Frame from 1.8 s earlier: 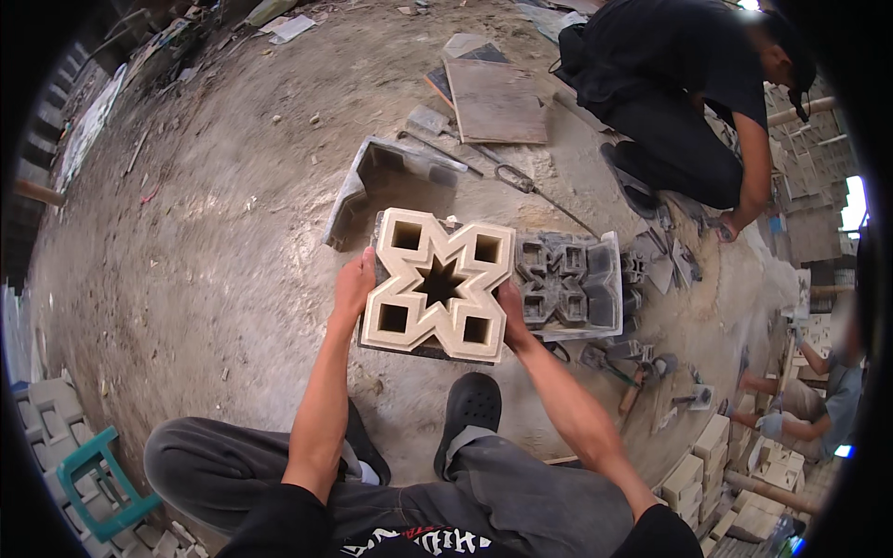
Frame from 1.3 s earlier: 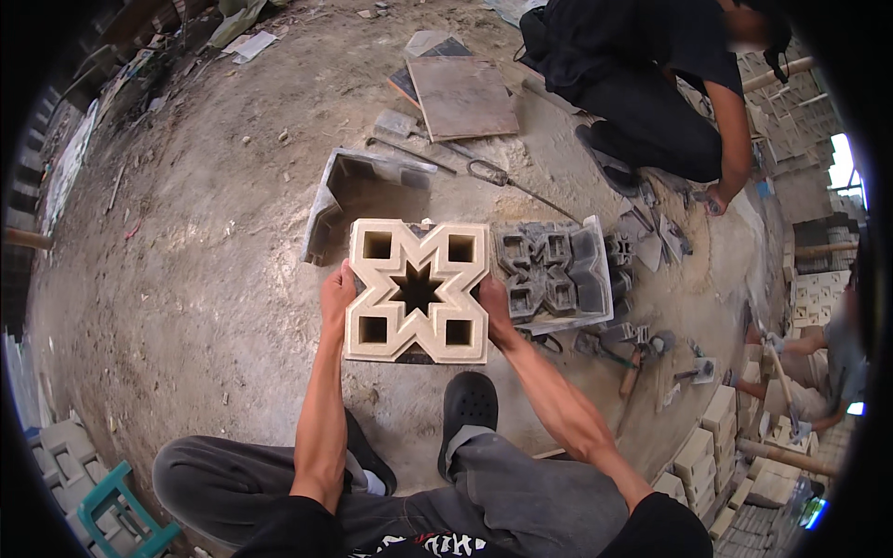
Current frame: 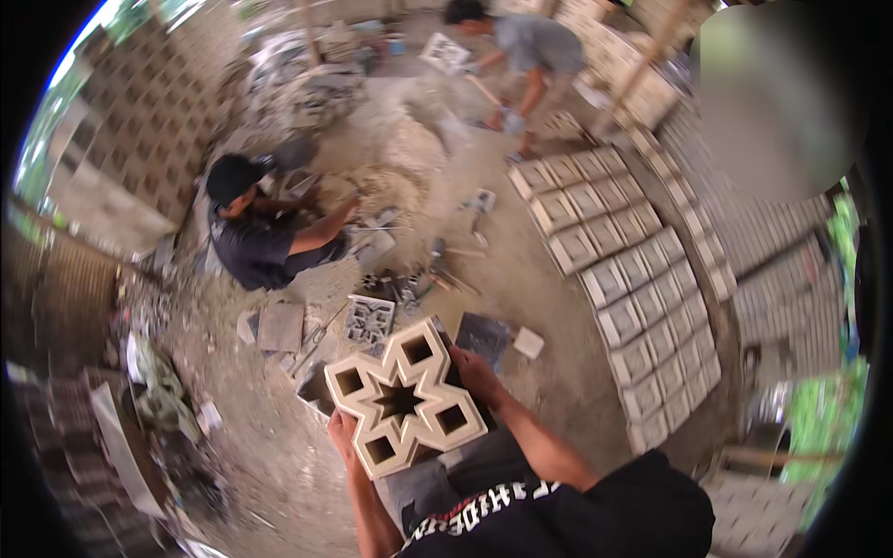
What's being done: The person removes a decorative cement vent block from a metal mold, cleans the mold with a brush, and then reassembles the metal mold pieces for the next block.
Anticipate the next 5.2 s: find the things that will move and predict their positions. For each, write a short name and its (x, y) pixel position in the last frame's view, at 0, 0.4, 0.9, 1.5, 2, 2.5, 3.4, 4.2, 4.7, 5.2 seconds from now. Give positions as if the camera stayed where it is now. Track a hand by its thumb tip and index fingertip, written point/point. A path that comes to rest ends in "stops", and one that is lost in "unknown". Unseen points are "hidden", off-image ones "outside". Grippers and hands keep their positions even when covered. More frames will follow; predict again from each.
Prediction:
star-patterned cement vent block on a dark base plate: (402, 399) (422, 394) (482, 411) (482, 396) (417, 429) (409, 400) (560, 130) (554, 44) (537, 19) (528, 14)
left hand: (343, 405)/(358, 407) (363, 384)/(376, 380) (417, 365)/(417, 382) (406, 368)/(416, 380) (349, 437)/(364, 433) (347, 401)/(362, 398) (515, 110)/(521, 121) (522, 30)/(521, 40) (510, 7)/(510, 14) (513, 2)/(508, 6)
right hand: (453, 347)/(447, 361) (499, 382)/(480, 386) (550, 426)/(522, 421) (549, 378)/(522, 383) (466, 375)/(456, 386) (473, 349)/(464, 365) (596, 123)/(583, 135) (579, 44)/(568, 49) (561, 20)/(551, 24) (549, 20)/(544, 24)

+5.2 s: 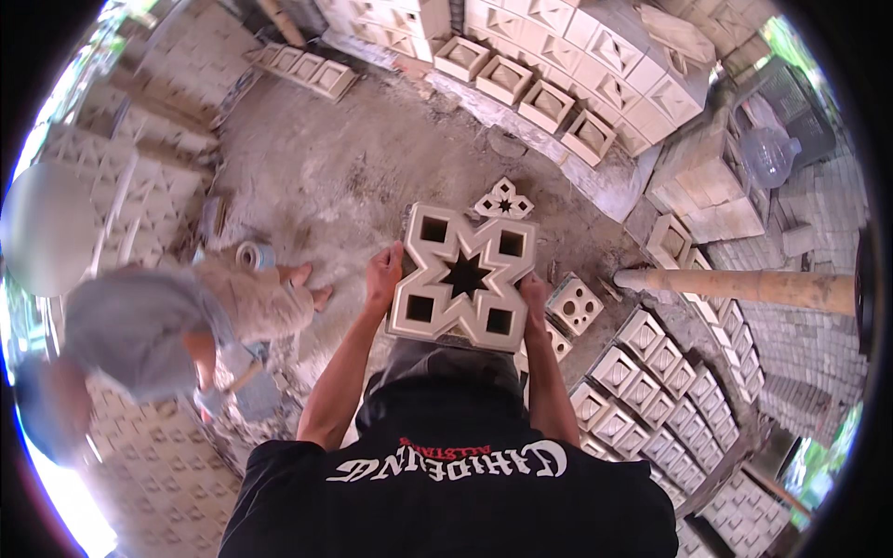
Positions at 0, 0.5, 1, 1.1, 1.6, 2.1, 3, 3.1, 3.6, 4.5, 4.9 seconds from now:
star-patterned cement vent block on a dark base plate: (465, 275) (432, 174) (450, 165) (452, 167) (464, 170) (466, 182) (463, 171) (463, 171) (462, 170) (469, 176) (476, 170)
left hand: (402, 240)/(399, 257) (397, 146)/(398, 158) (433, 146)/(432, 153) (438, 148)/(436, 155) (450, 154)/(447, 158) (455, 160)/(449, 166) (451, 153)/(446, 159) (450, 154)/(446, 159) (451, 153)/(447, 158) (453, 157)/(449, 162) (435, 138)/(433, 141)
right hand: (528, 263)/(515, 269) (479, 186)/(467, 193) (482, 180)/(473, 187) (484, 182)/(476, 190) (492, 184)/(486, 190) (489, 198)/(488, 203) (469, 214)/(465, 210) (460, 215)/(457, 211) (445, 197)/(447, 198) (455, 203)/(454, 202) (443, 191)/(440, 191)

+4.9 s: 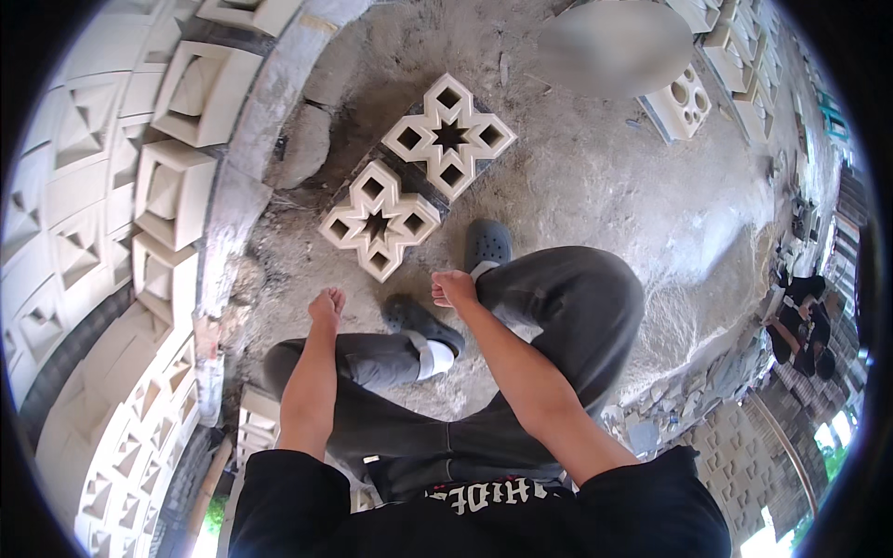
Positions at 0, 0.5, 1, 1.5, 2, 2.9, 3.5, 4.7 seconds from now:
left hand: (327, 285)/(333, 285) (394, 400)/(402, 414) (312, 315)/(330, 317) (748, 141)/(743, 151) unknown
right hand: (434, 271)/(434, 277) (663, 421)/(643, 428) (779, 409)/(762, 419) (837, 323)/(832, 320) (821, 329)/(820, 328) unknown

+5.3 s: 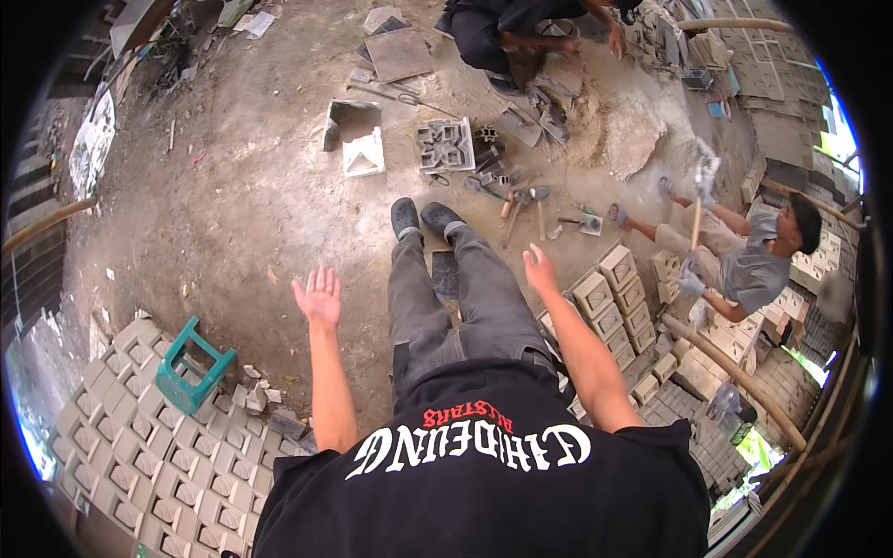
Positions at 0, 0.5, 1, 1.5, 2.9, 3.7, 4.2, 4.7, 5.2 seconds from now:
left hand: (294, 278)/(317, 268) (351, 290)/(350, 292) (410, 302)/(404, 303) (451, 287)/(444, 284) (403, 154)/(397, 148) (430, 176)/(428, 171) (429, 176)/(425, 171) unknown
right hand: (523, 251)/(530, 242) (540, 255)/(541, 255) (534, 275)/(534, 277) (525, 286)/(526, 289) (489, 145)/(490, 140) (467, 144)/(467, 139) stops

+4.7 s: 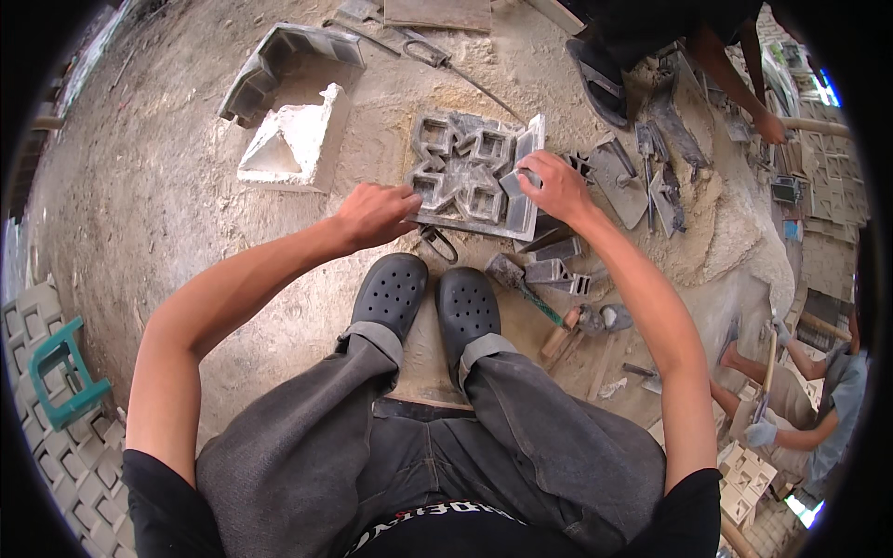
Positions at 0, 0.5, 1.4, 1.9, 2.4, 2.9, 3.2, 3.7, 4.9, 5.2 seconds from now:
L-shaped metal mold wall with clamp rod: (518, 204) (515, 202) (517, 193) (520, 188) (519, 190) (519, 190) (519, 186) (484, 169) (553, 159) (470, 193)
right hand: (525, 177)/(524, 167) (523, 176)/(523, 167) (484, 237)/(488, 222) (475, 228)/(492, 218) (477, 227)/(493, 215) (472, 228)/(492, 217) (470, 230)/(496, 220) (509, 172)/(544, 163) (617, 156)/(594, 148) (507, 214)/(507, 229)

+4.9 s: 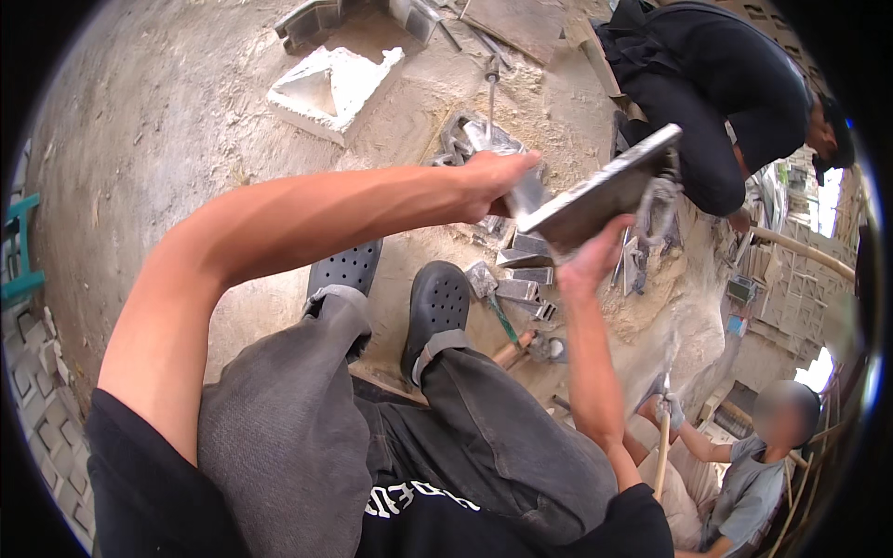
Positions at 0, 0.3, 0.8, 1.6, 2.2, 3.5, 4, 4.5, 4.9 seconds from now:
L-shaped metal mold wall with clamp rod: (572, 198) (489, 199) (449, 215) (381, 178) (405, 109) (450, 94) (447, 95) (466, 108) (473, 124)
left hand: (536, 156)/(529, 181) (460, 191)/(449, 194) (427, 176)/(423, 164) (397, 134)/(411, 114) (420, 83)/(450, 62) (475, 89)/(510, 91) (475, 91)/(508, 99) (496, 104)/(515, 116) (501, 117)/(522, 125)
right hand: (630, 216)/(607, 201) (520, 230)/(511, 242) (454, 276)/(451, 271) (502, 116)/(506, 87) (547, 90)/(562, 91) (529, 163)/(523, 185) (534, 168)/(527, 196) (531, 191)/(517, 217) (522, 207)/(518, 218)

